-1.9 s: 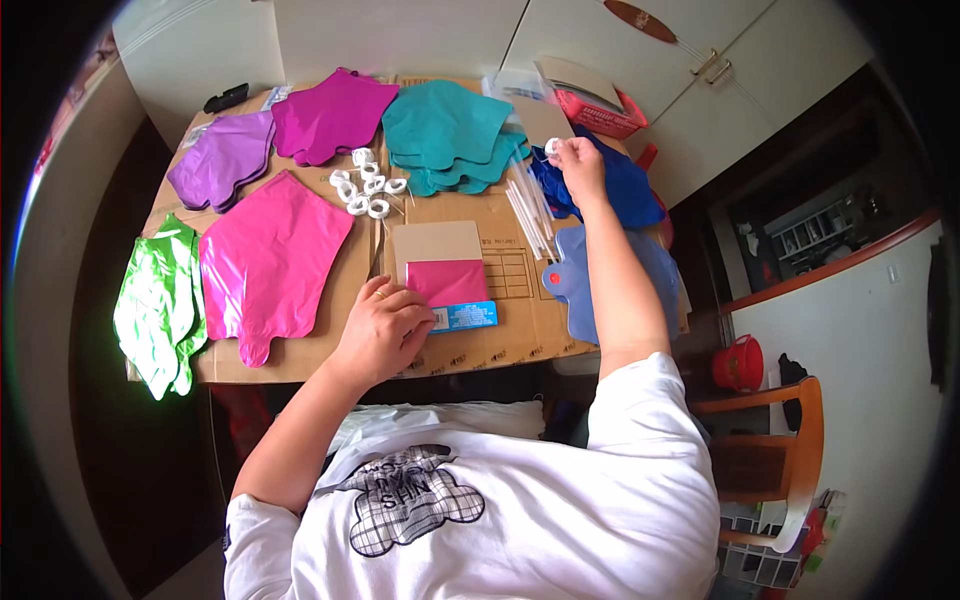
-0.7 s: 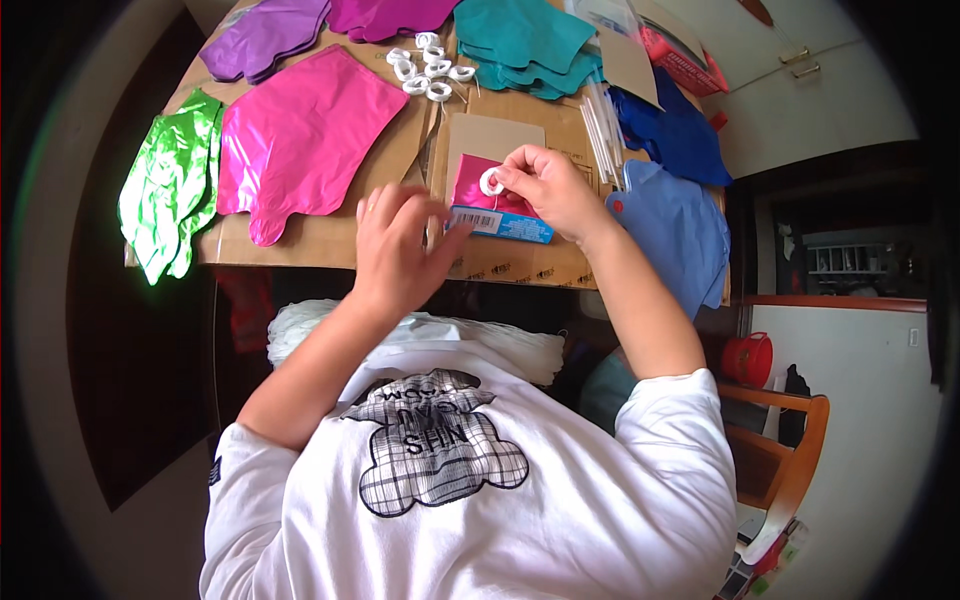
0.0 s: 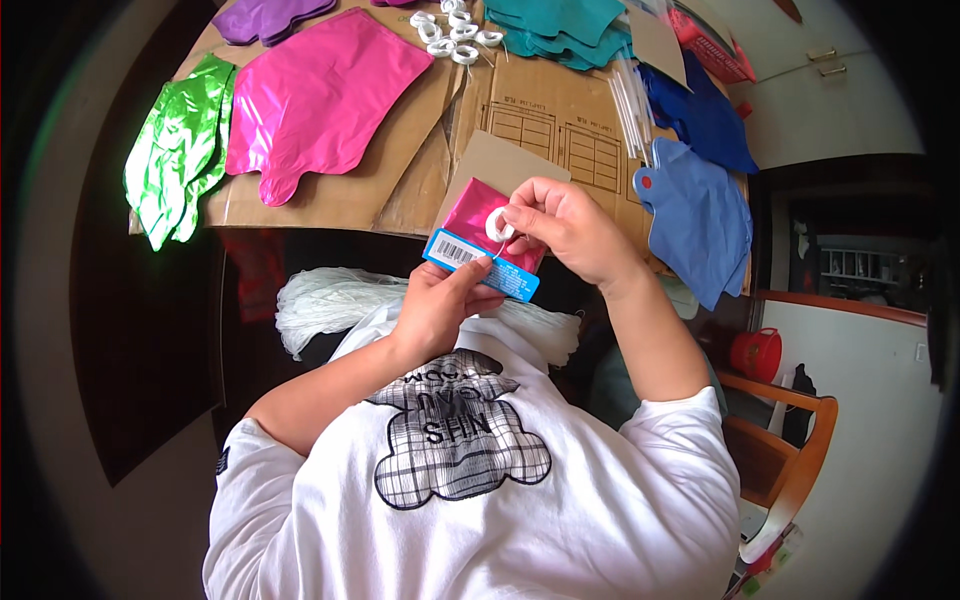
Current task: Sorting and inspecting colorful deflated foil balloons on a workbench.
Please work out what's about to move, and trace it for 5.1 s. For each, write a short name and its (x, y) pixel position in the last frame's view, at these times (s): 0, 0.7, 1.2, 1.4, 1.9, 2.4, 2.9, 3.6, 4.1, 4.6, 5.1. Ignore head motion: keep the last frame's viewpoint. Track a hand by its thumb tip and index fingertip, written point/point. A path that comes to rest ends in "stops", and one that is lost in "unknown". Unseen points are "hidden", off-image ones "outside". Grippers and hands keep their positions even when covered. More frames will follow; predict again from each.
backing card with folded pink balloon: (494, 214) (493, 233) (486, 246) (483, 239) (482, 240) (475, 236) (478, 218) (481, 221) (481, 214) (481, 211) (474, 231)
left hand: (484, 258)/(492, 256) (481, 276)/(493, 272) (470, 289)/(480, 291) (467, 280)/(478, 285) (469, 276)/(478, 277) (467, 274)/(476, 274) (456, 260)/(471, 263) (455, 258)/(470, 257) (451, 261)/(469, 258) (452, 259)/(469, 253) (441, 261)/(457, 266)
right hand: (506, 208)/(508, 219) (515, 214)/(519, 211) (506, 253)/(491, 257) (507, 230)/(485, 240) (497, 236)/(497, 234) (487, 225)/(479, 178) (451, 283)/(423, 226) (460, 268)/(424, 206) (446, 269)/(415, 217) (440, 296)/(408, 216) (651, 70)/(651, 70)

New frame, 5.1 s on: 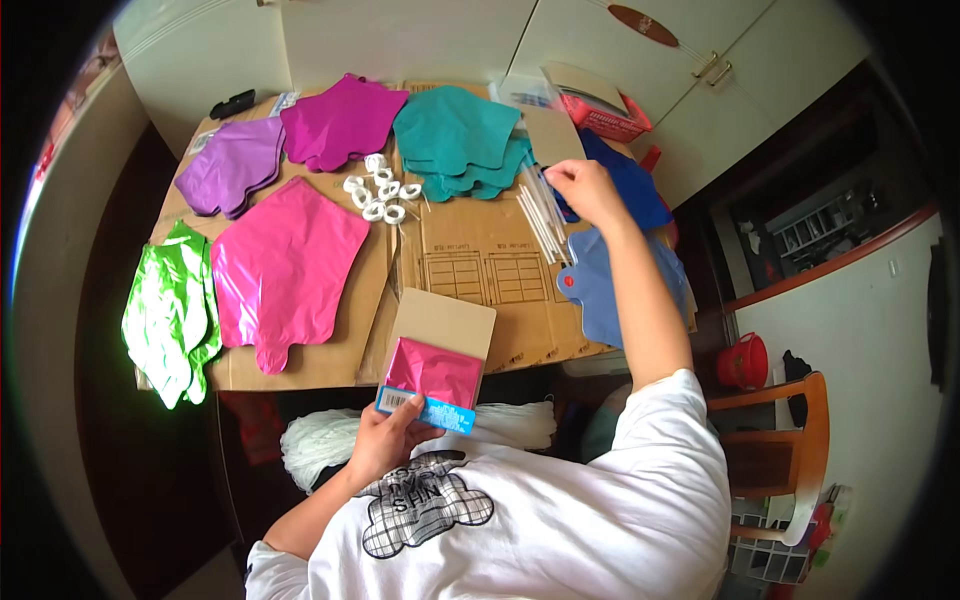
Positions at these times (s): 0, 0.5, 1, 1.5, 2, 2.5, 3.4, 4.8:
backing card with folded pink balloon: (437, 363) (424, 332) (423, 331) (424, 330) (399, 385) (495, 374) (510, 399) (478, 378)
clear plastic packaging bag: hidden hidden (511, 90) (525, 84) (446, 266) (446, 295) (455, 303) (465, 325)
left hand: (415, 396)/(429, 396) (401, 372)/(415, 372) (404, 374)/(411, 381) (405, 370)/(417, 370) (381, 426)/(394, 423) (478, 421)/(486, 422) (451, 335)/(452, 325) (441, 379)/(450, 363)
right hand: (550, 174)/(551, 173) (538, 114)/(543, 115) (507, 92)/(510, 94) (511, 52)/(512, 56) (435, 281)/(448, 281) (512, 405)/(509, 392) (548, 396)/(523, 385) (499, 391)/(517, 358)

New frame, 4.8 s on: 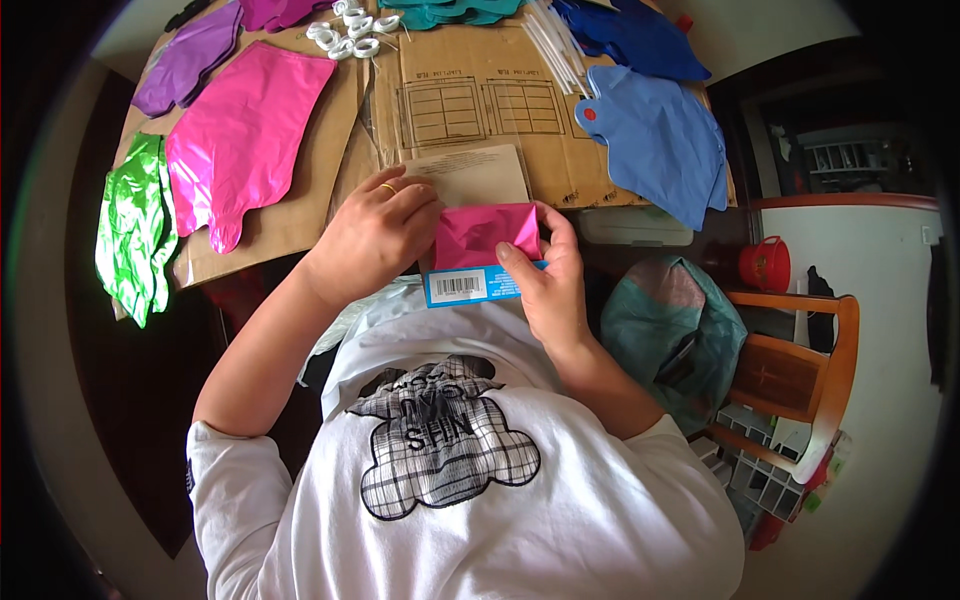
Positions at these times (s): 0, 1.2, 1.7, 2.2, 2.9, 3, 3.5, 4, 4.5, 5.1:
backing card with folded pink balloon: (477, 228) (456, 235) (453, 237) (448, 222) (451, 209) (453, 209) (453, 196) (454, 195) (451, 221) (425, 196)
clear plastic packaging bag: (454, 156) (433, 168) (434, 170) (436, 178) (438, 176) (440, 177) (440, 170) (442, 174) (438, 193) (411, 177)
left hand: (428, 230)/(437, 207) (471, 208)/(470, 200) (466, 222)/(472, 204) (389, 230)/(414, 208) (428, 252)/(438, 240) (427, 247)/(439, 235) (396, 221)/(440, 222) (433, 226)/(461, 226) (447, 261)/(454, 241) (442, 252)/(451, 235)
right hand: (503, 243)/(527, 205) (493, 235)/(480, 246) (490, 224)/(485, 244) (499, 216)/(498, 240) (501, 244)/(525, 211) (480, 290)/(472, 241) (499, 245)/(477, 224) (504, 240)/(483, 219) (481, 281)/(463, 255) (464, 257)/(441, 225)

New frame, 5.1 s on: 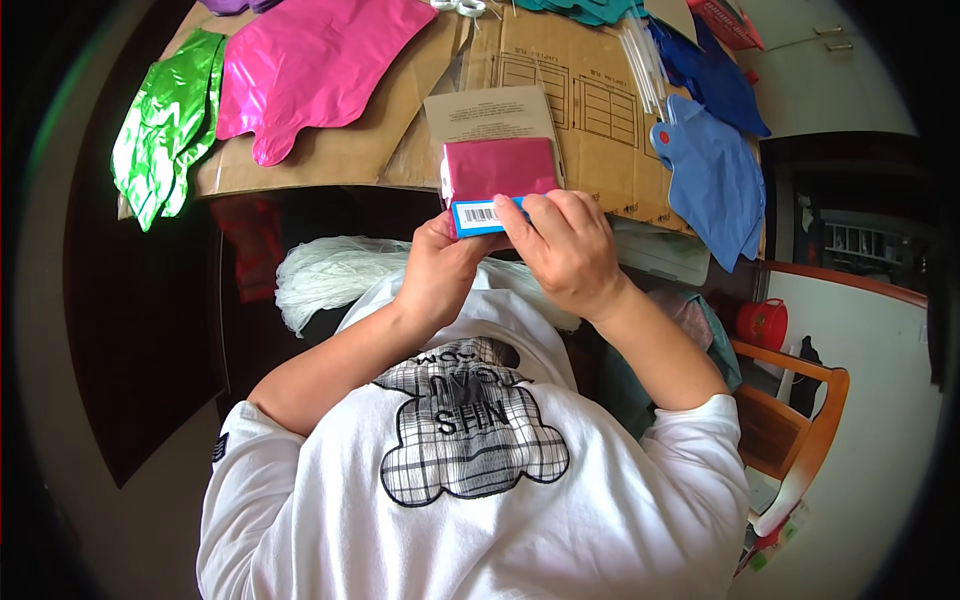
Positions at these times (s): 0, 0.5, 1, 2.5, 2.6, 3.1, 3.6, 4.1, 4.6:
backing card with folded pink balloon: (498, 165) (490, 159) (483, 150) (499, 176) (500, 174) (511, 167) (513, 168) (512, 166) (515, 159)
clear plastic packaging bag: (495, 141) (487, 141) (479, 137) (502, 166) (502, 166) (512, 164) (513, 168) (512, 166) (515, 159)
left hand: (498, 226)/(509, 212) (496, 226)/(510, 211) (484, 226)/(499, 208) (446, 225)/(449, 227) (447, 224)/(450, 226) (454, 222)/(457, 233) (442, 214)/(468, 220) (452, 222)/(475, 225) (444, 219)/(462, 216)
right hand: (524, 236)/(511, 198) (521, 234)/(504, 201) (513, 227)/(498, 185) (536, 222)/(523, 237) (538, 222)/(522, 236) (550, 233)/(532, 239) (570, 226)/(544, 234) (579, 220)/(551, 222) (571, 221)/(552, 222)

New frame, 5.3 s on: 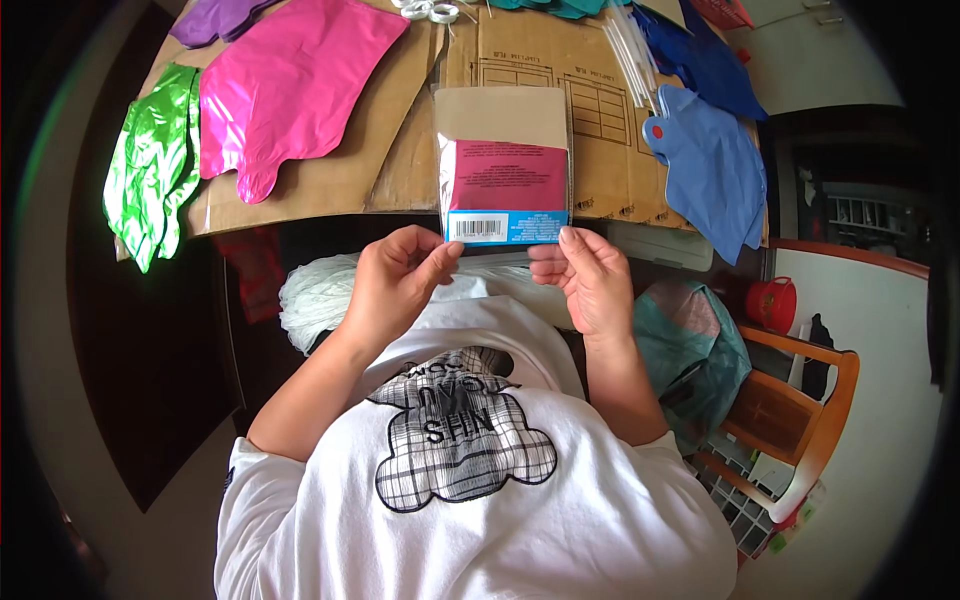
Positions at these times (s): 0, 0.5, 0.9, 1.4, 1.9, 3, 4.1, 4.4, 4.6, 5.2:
backing card with folded pink balloon: (506, 169) (496, 171) (487, 186) (503, 194) (499, 184) (486, 165) (497, 138) (486, 140) (491, 134) (488, 131)
clear plastic packaging bag: (506, 169) (496, 171) (487, 183) (501, 189) (499, 184) (486, 165) (497, 143) (488, 149) (493, 143) (490, 137)
white plastic straw: hidden hidden hidden hidden hidden hidden hidden hidden (627, 61) (590, 230)
left hand: (453, 245)/(450, 258) (457, 260)/(449, 271) (428, 115)/(405, 100) (437, 107)/(451, 104) (409, 95)/(438, 89) (474, 254)/(466, 208) (508, 204)/(516, 111) (484, 195)/(508, 130) (483, 182)/(512, 118) (501, 190)/(503, 177)
right hand: (569, 228)/(548, 232) (552, 236)/(541, 231) (558, 247)/(544, 236) (579, 250)/(569, 232) (587, 237)/(582, 225) (530, 233)/(528, 219) (542, 204)/(563, 171) (627, 120)/(639, 125) (629, 89)/(640, 91) (620, 262)/(632, 255)

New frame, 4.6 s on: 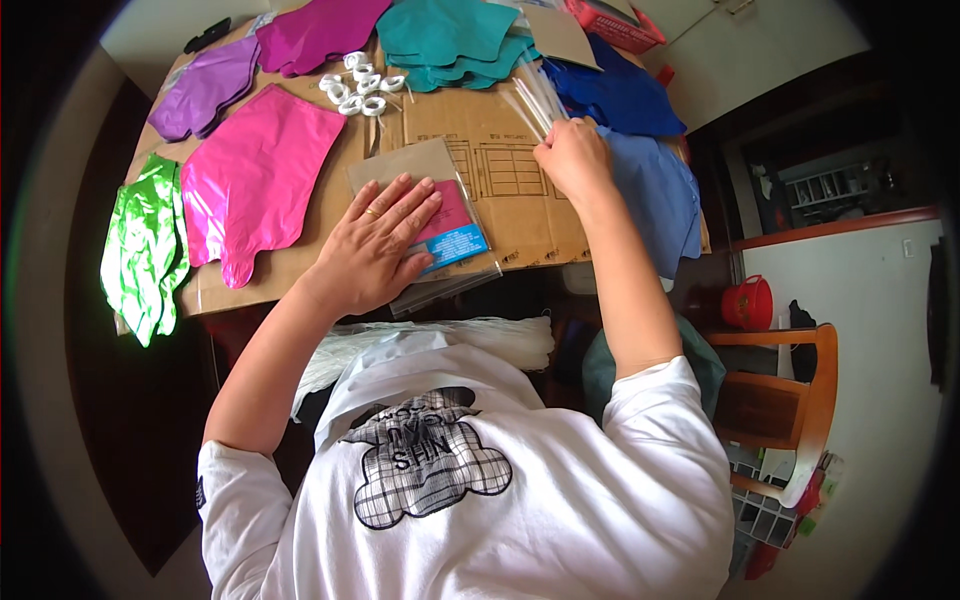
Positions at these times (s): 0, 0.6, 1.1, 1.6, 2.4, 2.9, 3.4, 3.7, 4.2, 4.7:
white plastic straw: (538, 115) (520, 278) (479, 212) (455, 184) (467, 194) (471, 195) (472, 196) (472, 196) (481, 206) (472, 207)
thin adhesive liner strip: (449, 292) hidden hidden hidden (465, 287) (469, 286) (470, 288) (468, 285) (458, 312) hidden
left hand: (421, 253)/(437, 194) (435, 259)/(434, 248) (448, 260)/(448, 252) (446, 258)/(446, 248) (429, 264)/(445, 252) (425, 266)/(448, 257) (423, 268)/(448, 257) (421, 266)/(448, 258) (419, 274)/(450, 263) (414, 284)/(438, 272)
right hand: (544, 141)/(555, 140) (552, 301)/(560, 293) (503, 267)/(505, 253) (495, 230)/(492, 227) (509, 270)/(511, 250) (509, 270)/(513, 262) (518, 305)/(524, 299) (512, 268)/(513, 262) (491, 346)/(496, 341) (538, 307)/(550, 309)

